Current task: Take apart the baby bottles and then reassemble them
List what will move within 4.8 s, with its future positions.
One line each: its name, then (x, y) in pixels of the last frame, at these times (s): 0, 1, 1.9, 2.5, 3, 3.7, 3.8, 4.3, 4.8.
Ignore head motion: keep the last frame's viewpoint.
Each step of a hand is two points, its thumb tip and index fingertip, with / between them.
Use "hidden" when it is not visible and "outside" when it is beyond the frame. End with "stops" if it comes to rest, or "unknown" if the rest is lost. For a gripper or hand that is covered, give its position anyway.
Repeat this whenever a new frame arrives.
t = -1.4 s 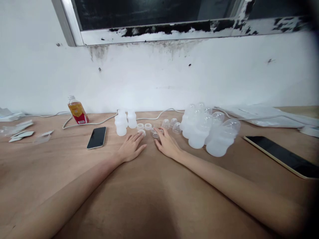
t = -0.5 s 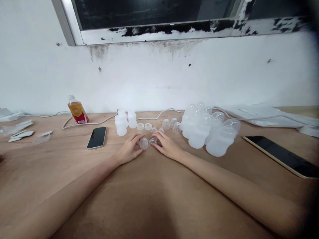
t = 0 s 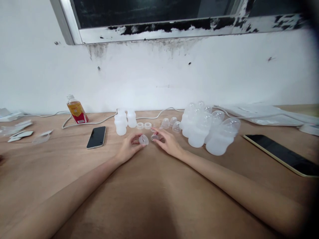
white screw collar ring: (144, 140) (146, 142) (149, 144) stops
clear silicone nipple: (155, 137) (151, 141) (150, 144) (149, 146) stops
left hand: (145, 145)/(144, 135) (147, 148)/(146, 138) (149, 151)/(150, 140) (146, 146)/(145, 145) (146, 147)/(145, 145) stops
right hand: (156, 140)/(151, 129) (152, 143)/(151, 137) (149, 143)/(147, 139) (149, 144)/(145, 143) (149, 145)/(145, 144) (151, 147)/(146, 145) (151, 147)/(146, 145) (152, 150)/(144, 144) (151, 148)/(143, 143)

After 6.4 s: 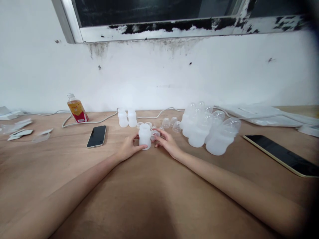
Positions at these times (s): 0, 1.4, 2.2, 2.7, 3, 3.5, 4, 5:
white screw collar ring: (155, 135) (155, 132) (158, 139) (157, 139) (160, 141) (156, 140) (156, 138) (150, 130)
clear silicone nipple: (156, 136) (159, 131) hidden hidden hidden hidden hidden (155, 126)
frosted baby bottle body: (145, 137) (141, 137) (144, 139) (144, 140) (149, 142) (143, 142) (143, 141) (138, 135)
left hand: (147, 145)/(145, 135) (138, 134)/(139, 135) (144, 145)/(142, 134) (144, 146)/(142, 134) (143, 147)/(147, 138) (145, 145)/(144, 138) (147, 147)/(146, 136) (141, 140)/(137, 132)
right hand: (155, 136)/(152, 129) (157, 137)/(157, 128) (158, 132)/(157, 142) (157, 138)/(155, 138) (159, 136)/(158, 142) (157, 145)/(153, 135) (156, 137)/(153, 136) (170, 133)/(172, 125)

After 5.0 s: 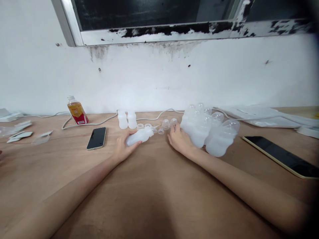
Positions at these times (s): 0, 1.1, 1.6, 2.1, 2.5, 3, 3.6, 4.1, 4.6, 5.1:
white screw collar ring: (150, 131) (149, 131) (153, 138) (153, 141) (155, 139) (177, 120) (178, 119) (180, 117) stops
clear silicone nipple: (155, 128) (154, 129) (157, 136) hidden hidden hidden hidden hidden hidden hidden
frosted baby bottle body: (138, 137) (138, 137) (141, 141) (143, 145) (142, 147) (174, 130) (176, 129) (178, 126) stops
clear dome bottle cap: (175, 127) (163, 133) (157, 137) (157, 141) (159, 138) hidden hidden (182, 112) stops
clear silicone nipple: (154, 130) (154, 130) (154, 130) (154, 130) (154, 130) (154, 130) (154, 130) (154, 130) (153, 130) (152, 145)
left hand: (141, 142)/(137, 134) (140, 140)/(137, 134) (143, 146)/(140, 137) (146, 149)/(143, 140) (144, 141)/(147, 146) (146, 144)/(149, 141) (147, 146)/(149, 142) (148, 147)/(150, 143) (148, 147)/(150, 143) (148, 131)/(151, 126)
right hand: (169, 135)/(172, 127) (168, 128)/(165, 129) (163, 133)/(159, 132) (155, 146)/(152, 136) (155, 145)/(151, 134) (176, 123)/(176, 115) (178, 121)/(178, 114) (160, 127)/(158, 127) (155, 128)/(155, 128) (152, 147)/(150, 144)

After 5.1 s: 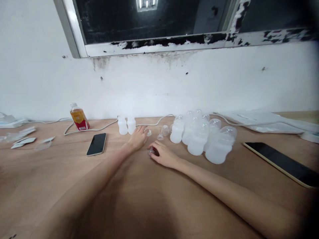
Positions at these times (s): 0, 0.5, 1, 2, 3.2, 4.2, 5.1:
white screw collar ring: (148, 133) (144, 145) (144, 148) (144, 145) (146, 147) (148, 151) (149, 154)
clear silicone nipple: (151, 151) (151, 151) (151, 152) (155, 143) (147, 148) (148, 152) (148, 155)
left hand: (147, 137)/(150, 132) (144, 149)/(145, 147) (142, 152)/(146, 149) (145, 150)/(143, 142) (148, 154)/(146, 146) (146, 152)/(146, 149) (148, 157)/(148, 154)
right hand: (151, 154)/(149, 150) (151, 154)/(150, 152) (151, 155)/(149, 152) (155, 143)/(154, 139) (150, 152)/(146, 152) (151, 151)/(146, 148) (152, 155)/(147, 152)

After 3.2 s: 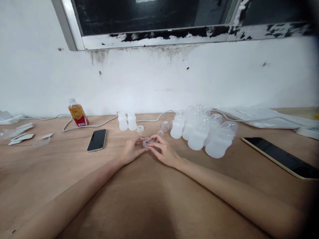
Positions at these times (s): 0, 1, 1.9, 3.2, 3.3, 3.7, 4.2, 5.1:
white screw collar ring: (147, 143) (149, 146) (150, 149) (148, 148) (149, 146) (148, 148) (148, 148) (150, 146)
clear silicone nipple: (149, 143) (149, 147) (150, 150) (149, 148) (149, 146) (148, 148) (148, 149) (150, 146)
left hand: (149, 149)/(147, 141) (147, 147)/(147, 144) (149, 152)/(149, 149) (147, 148)/(147, 145) (147, 149)/(148, 144) (146, 151)/(147, 147) (146, 151)/(148, 147) (148, 145)/(149, 141)
right hand: (151, 147)/(147, 147) (152, 146)/(147, 144) (153, 151)/(147, 148) (152, 146)/(146, 144) (152, 146)/(147, 142) (151, 149)/(146, 144) (152, 150)/(146, 146) (153, 144)/(147, 140)

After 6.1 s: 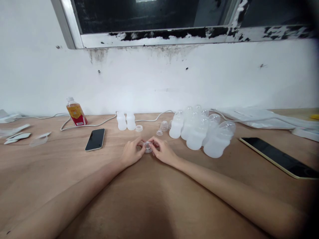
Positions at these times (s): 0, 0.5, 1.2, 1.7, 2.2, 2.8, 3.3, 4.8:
white screw collar ring: (148, 147) (147, 147) (148, 143) (149, 145) (148, 145) (149, 141) stops
clear silicone nipple: (148, 147) (147, 148) (148, 145) (149, 146) (148, 147) (150, 143) (153, 139) (156, 140)
frosted baby bottle body: (131, 121) (131, 121) (131, 121) (131, 121) (131, 121) (131, 121) (131, 125) (138, 141)
left hand: (146, 146)/(147, 144) (147, 144)/(147, 144) (147, 147)/(146, 142) (146, 148)/(146, 145) (145, 148)/(146, 145) (148, 146)/(146, 137) (134, 127)/(135, 116) (141, 149)/(140, 136)
right hand: (150, 145)/(148, 146) (150, 144)/(146, 145) (150, 145)/(148, 142) (151, 146)/(147, 143) (151, 146)/(147, 142) (151, 142)/(146, 137) (155, 135)/(150, 133) (152, 144)/(148, 133)

